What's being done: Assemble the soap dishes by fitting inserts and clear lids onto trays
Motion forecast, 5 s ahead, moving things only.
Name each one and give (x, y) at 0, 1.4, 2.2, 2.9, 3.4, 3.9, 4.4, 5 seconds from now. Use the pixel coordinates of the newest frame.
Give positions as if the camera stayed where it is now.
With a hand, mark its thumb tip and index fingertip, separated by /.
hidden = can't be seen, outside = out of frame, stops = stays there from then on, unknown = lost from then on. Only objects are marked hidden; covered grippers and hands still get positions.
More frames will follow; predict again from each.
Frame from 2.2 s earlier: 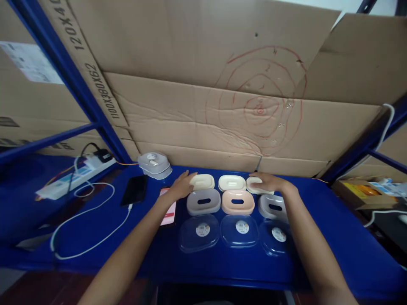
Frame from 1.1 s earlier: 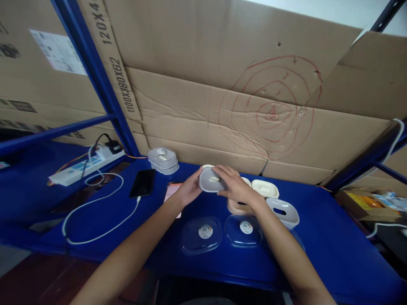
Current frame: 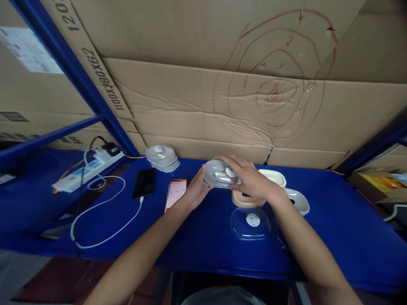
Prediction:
cream soap tray: (220, 175) (221, 175) (213, 174) (207, 174) (205, 174) stops
gray slotted insert: (220, 175) (220, 173) (216, 174) (207, 173) (211, 172) (203, 173) stops
peach slotted insert: (247, 198) (247, 198) (247, 198) (247, 198) (247, 198) (245, 189) (241, 174) (239, 181)
clear lid with sticker: (222, 172) (221, 172) (217, 172) (207, 170) (211, 170) (203, 171) stops
left hand: (206, 164)/(215, 165) (213, 171)/(216, 164) (213, 169)/(216, 164) (201, 167)/(197, 161) (215, 184)/(218, 177) (223, 190)/(227, 186) (229, 199)/(234, 191) (227, 200)/(231, 192)
right hand: (230, 187)/(219, 158) (234, 185)/(217, 163) (232, 184)/(212, 165) (252, 178)/(242, 173) (244, 180)/(237, 176) (246, 180)/(238, 181) (237, 175)/(236, 162) (235, 198)/(232, 168)

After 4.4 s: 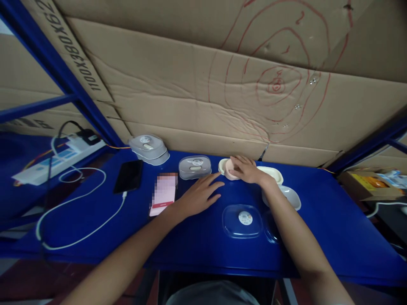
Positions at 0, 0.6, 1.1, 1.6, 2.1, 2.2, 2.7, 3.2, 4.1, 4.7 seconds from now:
cream soap tray: (226, 167) (226, 167) (233, 178) (234, 183) (216, 179) (215, 179) (226, 188) (227, 194) (228, 193) (233, 194)
peach slotted insert: (235, 169) (232, 177) (235, 167) (228, 175) (216, 175) (215, 176) (225, 187) (225, 193) (228, 191) (232, 193)
clear lid with sticker: (242, 221) (242, 221) (242, 221) (242, 221) (242, 221) (242, 221) (229, 188) (228, 192) (230, 191) (234, 192)
left hand: (221, 195)/(226, 187) (218, 196)/(224, 188) (217, 193)/(222, 186) (218, 182)/(215, 169) (215, 176)/(220, 172) (215, 176)/(219, 171) (220, 177)/(229, 175) (228, 192)/(231, 177) (218, 177)/(231, 176) (221, 182)/(228, 180)
right hand: (230, 170)/(230, 157) (227, 194)/(225, 162) (232, 183)/(233, 155) (226, 190)/(222, 166) (228, 213)/(211, 182) (233, 234)/(215, 197) (235, 208)/(230, 178) (228, 211)/(229, 178) (226, 210)/(230, 179) (232, 208)/(231, 179)

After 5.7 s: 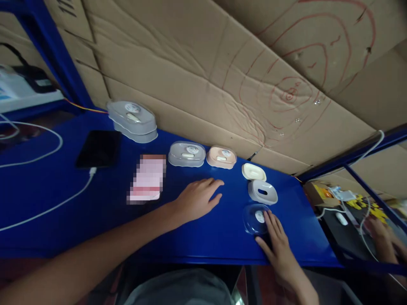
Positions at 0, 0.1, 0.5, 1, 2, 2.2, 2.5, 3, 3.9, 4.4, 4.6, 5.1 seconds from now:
cream soap tray: (254, 172) (254, 172) (254, 172) (254, 172) (218, 183) (214, 182) (216, 184) (220, 192) (224, 188) (224, 189) (224, 190) (225, 192)
clear lid with sticker: (257, 219) (257, 222) (230, 211) (231, 214) (236, 218) (234, 219) (238, 217) (236, 196) (240, 191) (240, 192) (241, 193) (238, 198)
left hand: (219, 195)/(223, 187) (219, 195)/(223, 188) (219, 200)/(222, 192) (223, 228)/(229, 206) (211, 193)/(210, 191) (206, 195)/(212, 177) (207, 199)/(214, 174) (220, 208)/(228, 176) (226, 181)/(231, 179) (225, 181)/(233, 179) (226, 179)/(235, 181) (213, 203)/(232, 185)
right hand: (260, 236)/(265, 214) (257, 237)/(266, 217) (233, 225)/(231, 201) (257, 185)/(254, 181) (221, 247)/(215, 203) (221, 248)/(213, 205) (236, 240)/(227, 200) (228, 214)/(235, 182) (224, 207)/(241, 179) (224, 208)/(241, 180) (224, 206)/(241, 179) (228, 210)/(248, 182)

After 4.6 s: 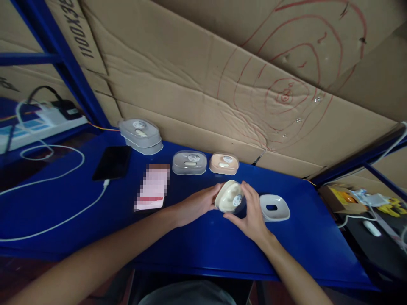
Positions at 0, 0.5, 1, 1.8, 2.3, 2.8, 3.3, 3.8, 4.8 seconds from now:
cream soap tray: (228, 196) (229, 198) (232, 197) (219, 191) (219, 191) (223, 192) (220, 196) (220, 195) (206, 176)
clear lid with sticker: (232, 199) (229, 204) (231, 205) (222, 189) (222, 190) (226, 192) (227, 198) (227, 195) (240, 186)
left hand: (222, 185)/(235, 186) (211, 209)/(230, 190) (222, 212)/(232, 188) (217, 178)/(224, 181) (213, 173)/(226, 179) (211, 173)/(233, 183) (220, 178)/(230, 185) (211, 173)/(230, 187) (198, 162)/(210, 166)
right hand: (225, 213)/(241, 184) (229, 217)/(247, 187) (244, 204)/(243, 186) (229, 216)/(243, 182) (229, 212)/(243, 181) (229, 211)/(243, 181) (223, 217)/(240, 183) (226, 217)/(238, 183) (236, 199)/(250, 175)

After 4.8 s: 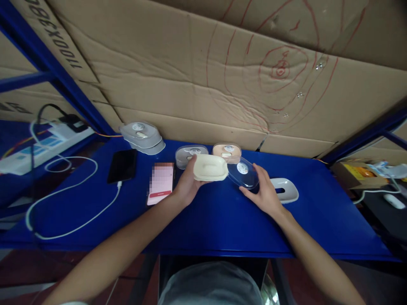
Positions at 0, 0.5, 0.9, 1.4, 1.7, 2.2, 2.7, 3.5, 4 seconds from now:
cream soap tray: (211, 168) (208, 163) (213, 168) (229, 186) (229, 186) (226, 178) (206, 160) (223, 181) (222, 184)
gray slotted insert: (282, 191) (282, 191) (277, 187) (227, 185) (227, 185) (226, 178) (206, 157) (223, 180) (223, 183)
clear lid with sticker: (242, 173) (235, 183) (235, 183) hidden hidden hidden (234, 179) (226, 180) (225, 182)
left hand: (198, 155)/(211, 158) (206, 162)/(205, 153) (209, 164)/(212, 159) (225, 174)/(232, 176) (229, 181)/(231, 177) (218, 171)/(224, 171) (194, 147)/(196, 147) (215, 163)/(222, 167) (216, 165)/(222, 171)
right hand: (240, 187)/(252, 162) (244, 204)/(245, 173) (272, 199)/(269, 175) (219, 203)/(225, 166) (217, 208)/(228, 165) (225, 199)/(237, 161) (227, 188)/(231, 168) (224, 199)/(227, 171) (223, 199)/(224, 173)

